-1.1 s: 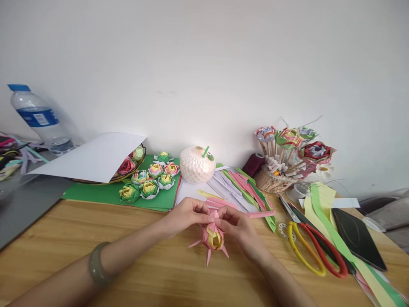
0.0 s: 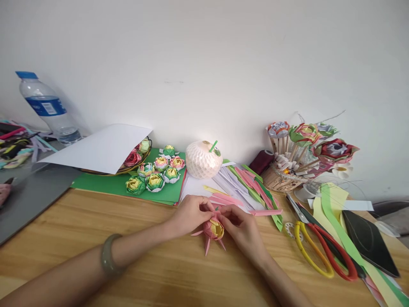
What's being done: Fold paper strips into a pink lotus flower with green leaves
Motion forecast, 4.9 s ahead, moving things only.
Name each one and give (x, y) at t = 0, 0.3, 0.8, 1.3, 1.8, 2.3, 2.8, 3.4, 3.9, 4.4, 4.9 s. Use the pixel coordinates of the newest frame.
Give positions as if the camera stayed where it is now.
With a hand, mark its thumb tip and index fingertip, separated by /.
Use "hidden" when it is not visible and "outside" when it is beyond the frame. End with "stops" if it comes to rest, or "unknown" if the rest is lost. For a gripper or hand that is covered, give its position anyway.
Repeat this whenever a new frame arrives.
pink and yellow paper lotus flower: (214, 228) (216, 225) (219, 225) (220, 210) (217, 210) (218, 208) (220, 203) (221, 226) (222, 224) (221, 225) (222, 234)
left hand: (217, 214)/(215, 216) (216, 213)/(213, 215) (223, 211)/(224, 210) (217, 207)/(223, 210) (212, 202)/(213, 208) (210, 200)/(211, 205) (213, 195)/(210, 197) (223, 215)/(221, 210) (220, 214)/(222, 209) (221, 213)/(219, 212) (224, 216)/(223, 220)
right hand: (216, 215)/(217, 219) (219, 213)/(221, 219) (231, 217)/(225, 221) (222, 212)/(221, 222) (219, 212)/(221, 223) (219, 213)/(223, 226) (235, 207)/(234, 221) (226, 211)/(221, 214) (225, 217)/(222, 212) (225, 214)/(226, 219) (224, 215)/(225, 224)

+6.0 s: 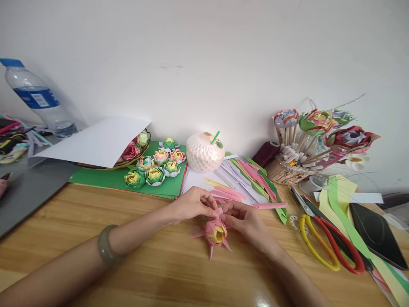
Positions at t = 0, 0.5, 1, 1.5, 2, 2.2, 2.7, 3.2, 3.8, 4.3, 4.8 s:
pink and yellow paper lotus flower: (216, 230) (216, 233) (215, 227) (220, 221) (223, 204) (222, 203) (222, 200) (224, 197) (219, 220) (222, 220) (223, 218)
left hand: (222, 216)/(218, 212) (221, 220)/(217, 217) (215, 212)/(215, 217) (225, 206)/(226, 208) (219, 201)/(222, 204) (218, 198)/(220, 201) (217, 193)/(218, 195) (220, 187)/(215, 192) (226, 196)/(223, 208) (226, 205)/(230, 203) (222, 209)/(231, 207)
right hand: (218, 215)/(221, 217) (216, 217)/(223, 224) (220, 214)/(217, 219) (233, 218)/(225, 215) (226, 206)/(227, 219) (226, 206)/(228, 219) (225, 208)/(230, 221) (234, 205)/(237, 218) (224, 206)/(219, 206) (232, 211)/(227, 204) (235, 213)/(232, 209)

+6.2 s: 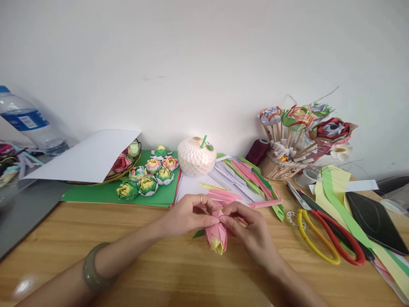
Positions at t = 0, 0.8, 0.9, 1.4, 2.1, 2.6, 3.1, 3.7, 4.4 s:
pink and yellow paper lotus flower: (216, 235) (212, 233) (212, 232) (213, 226) (216, 207) (215, 213) (215, 206) (217, 210) (220, 220)
left hand: (220, 220)/(217, 218) (218, 217)/(214, 216) (216, 215)/(212, 216) (211, 211)/(216, 209) (208, 201)/(212, 202) (207, 206)/(210, 209) (205, 199)/(205, 201) (209, 203)/(208, 205) (212, 204)/(213, 203)
right hand: (220, 214)/(223, 222) (212, 216)/(219, 222) (212, 214)/(217, 221) (221, 215)/(219, 216) (231, 208)/(228, 212) (217, 212)/(221, 227) (216, 213)/(221, 228) (221, 214)/(220, 204) (221, 204)/(215, 204)

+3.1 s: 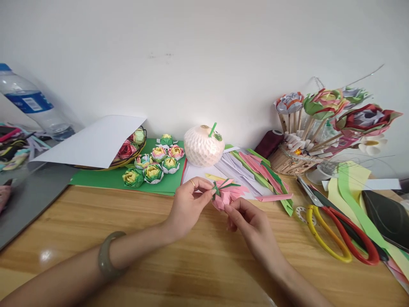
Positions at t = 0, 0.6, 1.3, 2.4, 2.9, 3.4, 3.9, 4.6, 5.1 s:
pink and yellow paper lotus flower: (224, 197) (226, 202) (228, 212) (226, 213) (225, 212) (224, 217) (220, 219) (218, 221) (219, 217)
left hand: (213, 190)/(213, 192) (217, 194)/(216, 196) (221, 195)/(222, 194) (222, 197)/(227, 196) (221, 198)/(227, 195) (226, 204)/(222, 204) (226, 203)/(223, 203) (220, 205)/(222, 207) (219, 204)/(217, 206)
right hand: (225, 204)/(229, 219) (230, 206)/(230, 196) (231, 195)/(223, 196) (229, 201)/(227, 196) (230, 201)/(230, 198) (229, 207)/(233, 209) (228, 205)/(228, 208) (227, 208)/(228, 212) (228, 207)/(227, 209)

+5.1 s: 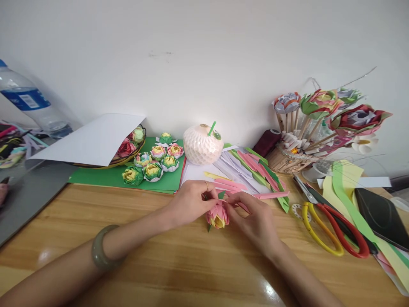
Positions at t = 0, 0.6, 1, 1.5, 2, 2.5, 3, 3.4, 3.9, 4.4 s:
pink and yellow paper lotus flower: (218, 214) (224, 193) (223, 192) (224, 193) (225, 196) (226, 197) (221, 206) (225, 219) (221, 214) (222, 210)
left hand: (218, 201)/(216, 203) (219, 191)/(217, 192) (216, 190)/(215, 193) (216, 189)/(216, 192) (217, 187)/(217, 188) (219, 188)/(216, 190) (221, 190)/(223, 189) (226, 201)/(226, 197) (230, 208)/(221, 197) (224, 204)/(228, 199)
right hand: (227, 204)/(226, 206) (239, 197)/(238, 202) (226, 198)/(228, 210) (228, 199)/(232, 212) (232, 199)/(236, 213) (234, 200)/(239, 215) (239, 192)/(231, 184) (229, 197)/(225, 199) (227, 204)/(224, 197) (228, 204)/(226, 199)

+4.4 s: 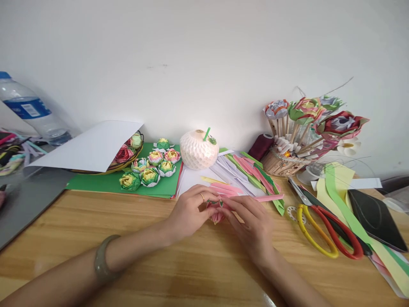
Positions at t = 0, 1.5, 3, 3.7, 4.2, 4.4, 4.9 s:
pink and yellow paper lotus flower: (217, 213) (216, 211) (212, 215) (211, 225) stops
left hand: (219, 207)/(223, 202) (212, 205)/(225, 203) (216, 208)/(218, 208) (217, 212)/(213, 207) (218, 214)/(215, 212) (218, 210)/(215, 208) (218, 213)/(216, 207)
right hand: (223, 207)/(220, 202) (223, 205)/(221, 202) (219, 209)/(223, 211) (215, 208)/(217, 208) (215, 211)/(221, 214) (215, 207)/(217, 208) (215, 208)/(221, 212)

